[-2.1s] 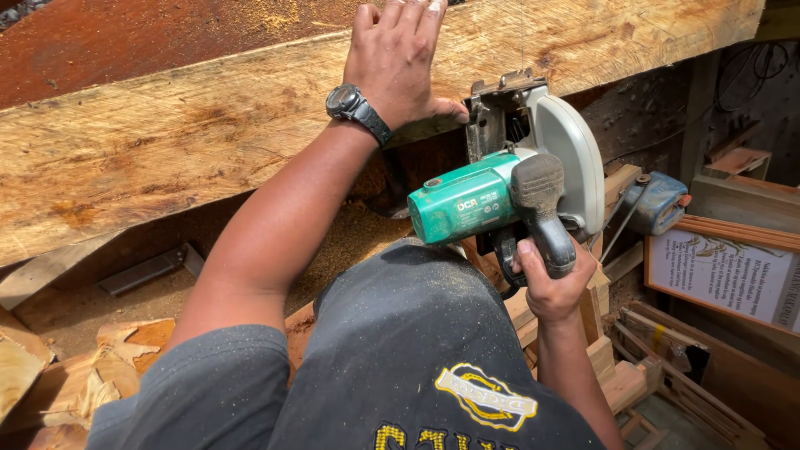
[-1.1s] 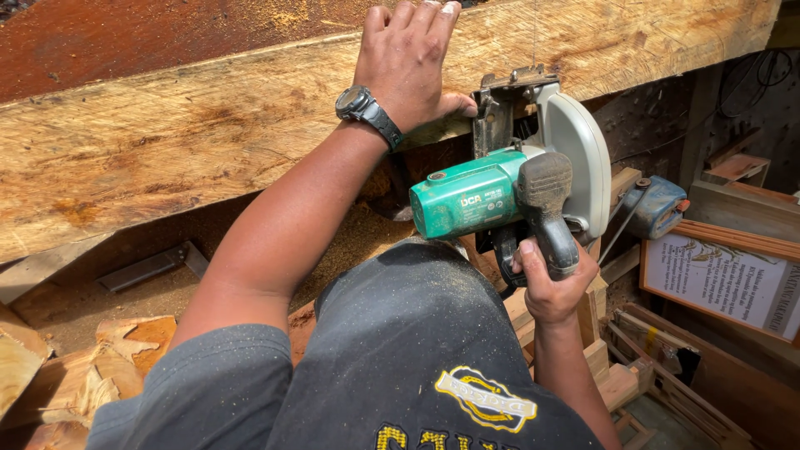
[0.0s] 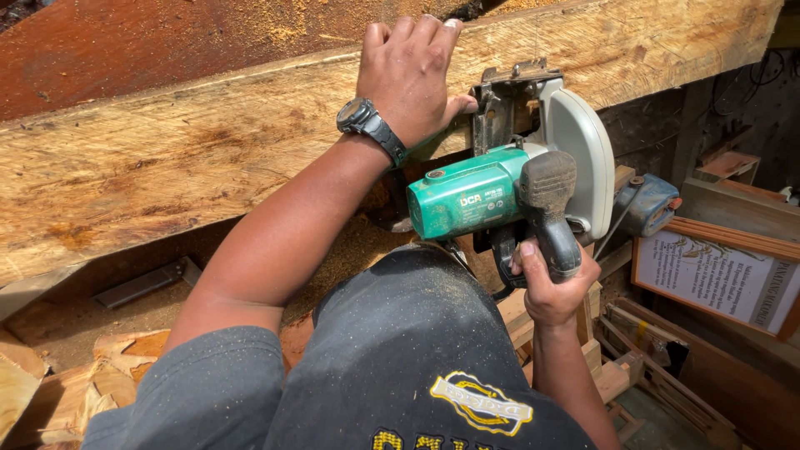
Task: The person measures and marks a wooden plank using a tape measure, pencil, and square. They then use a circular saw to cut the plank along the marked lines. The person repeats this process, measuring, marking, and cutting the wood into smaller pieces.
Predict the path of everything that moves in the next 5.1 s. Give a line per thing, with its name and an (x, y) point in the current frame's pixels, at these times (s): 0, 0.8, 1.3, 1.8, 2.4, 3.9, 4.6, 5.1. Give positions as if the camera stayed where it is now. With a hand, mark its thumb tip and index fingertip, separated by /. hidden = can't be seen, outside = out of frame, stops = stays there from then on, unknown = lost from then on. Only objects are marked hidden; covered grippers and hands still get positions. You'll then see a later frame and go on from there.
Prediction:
green and grey circular saw: (524, 181) (523, 165) (524, 155) (525, 144) (525, 133) (523, 144) (523, 179) (525, 182)
left hand: (475, 104)/(454, 25) (474, 86)/(444, 42) (473, 75)/(442, 40) (471, 62)/(440, 42) (469, 48)/(439, 45) (450, 33)/(434, 46) (453, 49)/(441, 37) (450, 45)/(439, 44)
right hand: (526, 241)/(522, 258) (526, 230)/(528, 247) (526, 221)/(528, 240) (525, 212)/(525, 224) (526, 203)/(528, 212) (524, 217)/(527, 228) (525, 246)/(525, 259) (527, 249)/(529, 264)

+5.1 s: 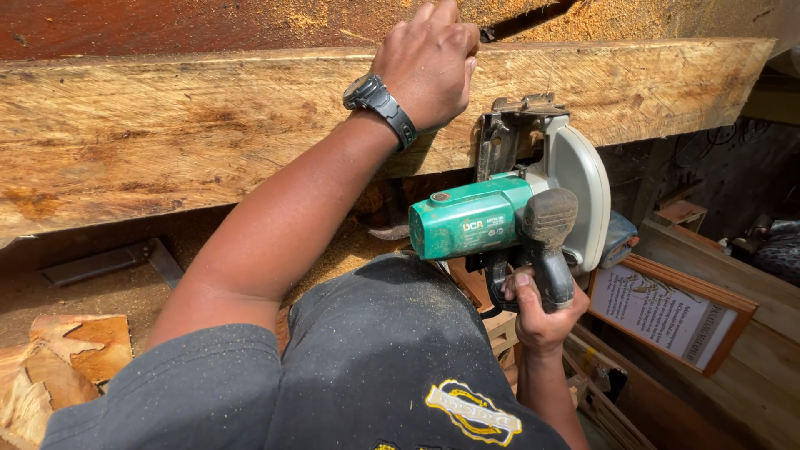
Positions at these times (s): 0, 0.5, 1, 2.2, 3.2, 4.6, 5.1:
green and grey circular saw: (525, 207) (528, 189) (531, 171) (537, 142) (541, 109) outside outside
left hand: (474, 64)/(463, 61) (462, 54)/(463, 54) (459, 51)/(460, 54) (470, 33)/(446, 54) (364, 55)/(347, 36) (355, 67)/(356, 51) (361, 88)/(368, 53)
right hand: (519, 274)/(518, 288) (524, 257)/(521, 272) (525, 243)/(523, 260) (530, 216)/(524, 234) (531, 189)/(527, 208) (574, 50)/(575, 45) outside

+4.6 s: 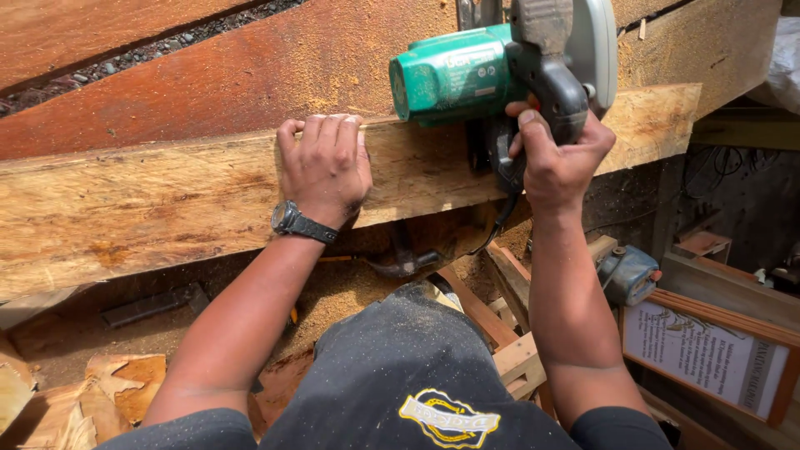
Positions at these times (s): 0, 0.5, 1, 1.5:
green and grey circular saw: (515, 65) (774, 122) hidden hidden
left hand: (358, 137)/(358, 126) (364, 152)/(368, 126) (485, 235)/(481, 224) (562, 216)/(513, 207)
right hand: (524, 114)/(524, 110) outside unknown

